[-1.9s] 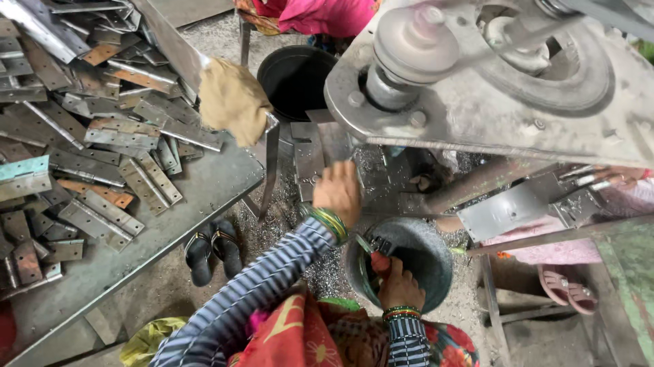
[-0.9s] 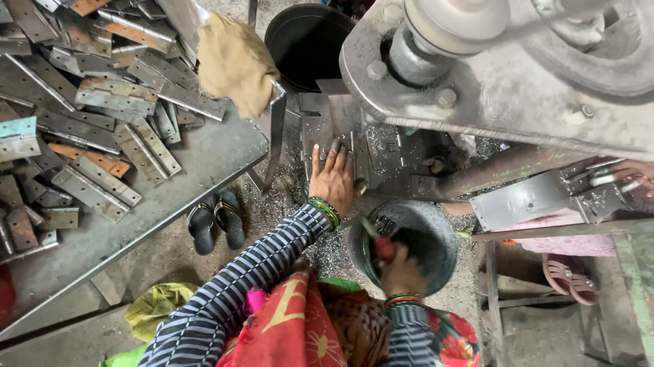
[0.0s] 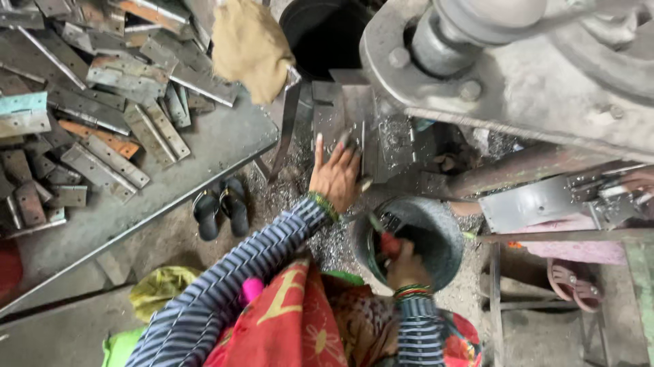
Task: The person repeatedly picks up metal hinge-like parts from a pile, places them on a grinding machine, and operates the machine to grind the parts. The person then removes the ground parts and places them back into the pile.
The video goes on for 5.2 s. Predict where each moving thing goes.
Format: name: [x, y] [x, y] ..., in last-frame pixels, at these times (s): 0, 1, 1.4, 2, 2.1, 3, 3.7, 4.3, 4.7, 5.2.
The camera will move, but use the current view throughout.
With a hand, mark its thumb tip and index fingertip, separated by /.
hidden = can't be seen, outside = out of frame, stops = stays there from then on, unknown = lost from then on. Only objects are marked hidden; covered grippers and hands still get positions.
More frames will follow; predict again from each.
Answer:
steel hinge: [360, 146] [358, 137] [362, 124] [360, 107] [360, 108] hidden hidden hidden hidden hidden
brownish steel hinge: [157, 134] [157, 134] [157, 134] [157, 134] [157, 134] [157, 134] [203, 143] [360, 168] [361, 155] [359, 145]
left hand: [369, 180]/[356, 148] [355, 177]/[355, 147] [358, 151]/[359, 127] [350, 130]/[354, 112] [350, 135]/[352, 117] [187, 150]/[155, 126] [207, 151]/[193, 150] [351, 174]/[338, 153] [364, 182]/[360, 144] [355, 173]/[355, 144]

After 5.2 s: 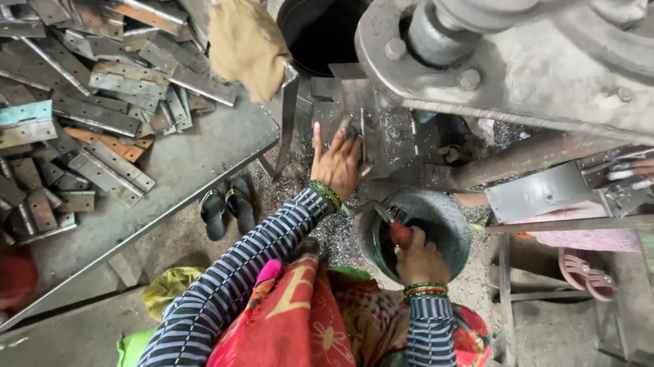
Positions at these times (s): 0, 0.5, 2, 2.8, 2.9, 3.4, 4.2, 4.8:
red-handled machine lever: [400, 234] [399, 235] [390, 241] [400, 232] [400, 232] [400, 236] [401, 235] [388, 241]
brownish steel hinge: [361, 138] [363, 127] [359, 99] [379, 172] [380, 154] [369, 161] [361, 133] [362, 117]
left hand: [358, 167]/[357, 137] [365, 159]/[357, 130] [360, 124]/[357, 92] [375, 176]/[378, 163] [378, 169]/[372, 150] [378, 199]/[363, 158] [371, 166]/[358, 134] [371, 147]/[360, 117]
right hand: [399, 254]/[416, 233] [399, 254]/[415, 233] [386, 257]/[402, 236] [401, 252]/[417, 228] [400, 252]/[416, 231] [396, 252]/[416, 229] [397, 255]/[413, 238] [388, 254]/[406, 234]

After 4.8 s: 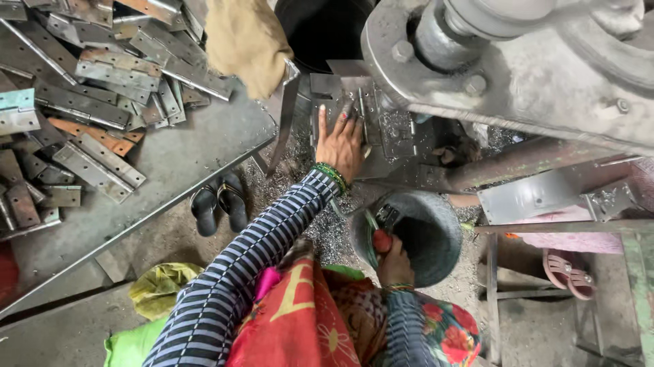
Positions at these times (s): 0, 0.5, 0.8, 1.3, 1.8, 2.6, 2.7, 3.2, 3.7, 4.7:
red-handled machine lever: [381, 241] [390, 238] [380, 240] [385, 234] [383, 235] [383, 238] [383, 238] [394, 237] [395, 236] [386, 242]
brownish steel hinge: [361, 116] [358, 102] [357, 93] hidden hidden hidden hidden hidden hidden hidden
grey steel hinge: [99, 166] [99, 166] [99, 166] [99, 166] [94, 162] [357, 163] [359, 165] [361, 152] [362, 152] [360, 144]
left hand: [368, 147]/[358, 116] [351, 125]/[354, 101] [343, 144]/[355, 122] [335, 160]/[338, 134] [110, 153]/[28, 149] [353, 149]/[344, 137] [353, 153]/[335, 131] [375, 175]/[361, 138] [369, 185]/[359, 143] [363, 180]/[358, 138]
right hand: [381, 254]/[399, 234] [387, 257]/[402, 235] [378, 256]/[396, 234] [383, 249]/[398, 225] [378, 253]/[393, 230] [383, 253]/[397, 234] [382, 254]/[396, 234] [393, 254]/[409, 235] [398, 256]/[410, 234] [386, 255]/[401, 235]

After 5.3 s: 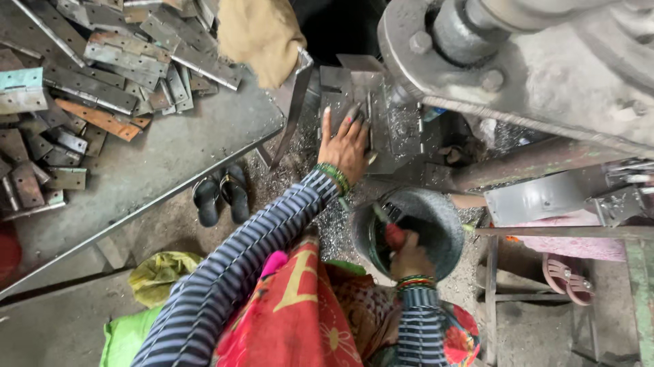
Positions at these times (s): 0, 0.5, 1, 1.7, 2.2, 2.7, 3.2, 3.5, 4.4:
grey steel hinge: [368, 122] [369, 110] [367, 93] [381, 176] [374, 152] [370, 141] [368, 126] [368, 122] [365, 95]
left hand: [374, 156]/[365, 121] [376, 139]/[368, 103] [371, 127]/[367, 88] [368, 175]/[391, 162] [386, 195]/[374, 153] [372, 178]/[365, 140] [373, 161]/[362, 124] [372, 155]/[365, 125] [354, 125]/[363, 106]
right hand: [394, 253]/[409, 233] [388, 254]/[405, 233] [383, 253]/[398, 231] [394, 252]/[410, 228] [391, 252]/[409, 228] [380, 253]/[397, 230] [382, 256]/[399, 234] [391, 254]/[407, 234] [378, 254]/[395, 234]

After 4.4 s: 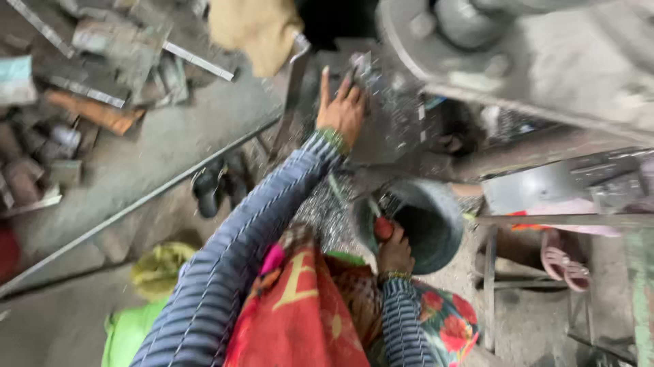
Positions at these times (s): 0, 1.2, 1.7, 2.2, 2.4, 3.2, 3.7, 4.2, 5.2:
dark steel hinge: hidden hidden hidden hidden hidden [191, 108] [322, 148] [368, 141] [369, 130]
turquoise and grey hinge: hidden hidden [154, 34] [214, 114] [215, 111] [212, 123] stops
rusty and pale blue hinge: [114, 43] [114, 43] [125, 53] [142, 67] stops
left hand: [353, 113]/[362, 92] [212, 40]/[203, 18] [200, 66]/[206, 61] [206, 127]/[195, 112] [212, 141]/[193, 119] [183, 122]/[171, 113] [294, 165]/[301, 152] [377, 179]/[360, 142] [367, 167]/[363, 130]

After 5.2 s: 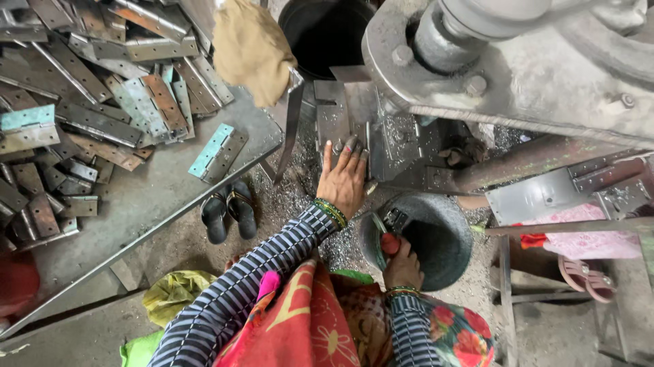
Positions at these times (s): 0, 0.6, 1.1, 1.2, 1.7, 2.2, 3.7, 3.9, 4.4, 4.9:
red-handled machine lever: [389, 244] [390, 244] [390, 245] [389, 245] [390, 244] [398, 238] [399, 240] [390, 244] [402, 240] [405, 239]
dark steel hinge: [367, 150] [364, 134] [364, 119] [364, 119] [359, 102] [375, 163] [366, 143] [365, 135] [366, 120] [364, 111]
left hand: [368, 185]/[362, 150] [371, 171]/[359, 137] [369, 149]/[362, 120] [365, 149]/[359, 124] [361, 131]/[358, 98] [360, 194]/[366, 159] [370, 178]/[360, 142] [369, 167]/[360, 131] [373, 150]/[362, 122] [359, 137]/[360, 112]
right hand: [386, 258]/[402, 237] [387, 254]/[403, 234] [388, 258]/[403, 237] [388, 258]/[402, 238] [388, 255]/[401, 232] [398, 257]/[411, 234] [400, 256]/[413, 235] [391, 257]/[406, 233] [398, 258]/[414, 239] [403, 259]/[418, 239]

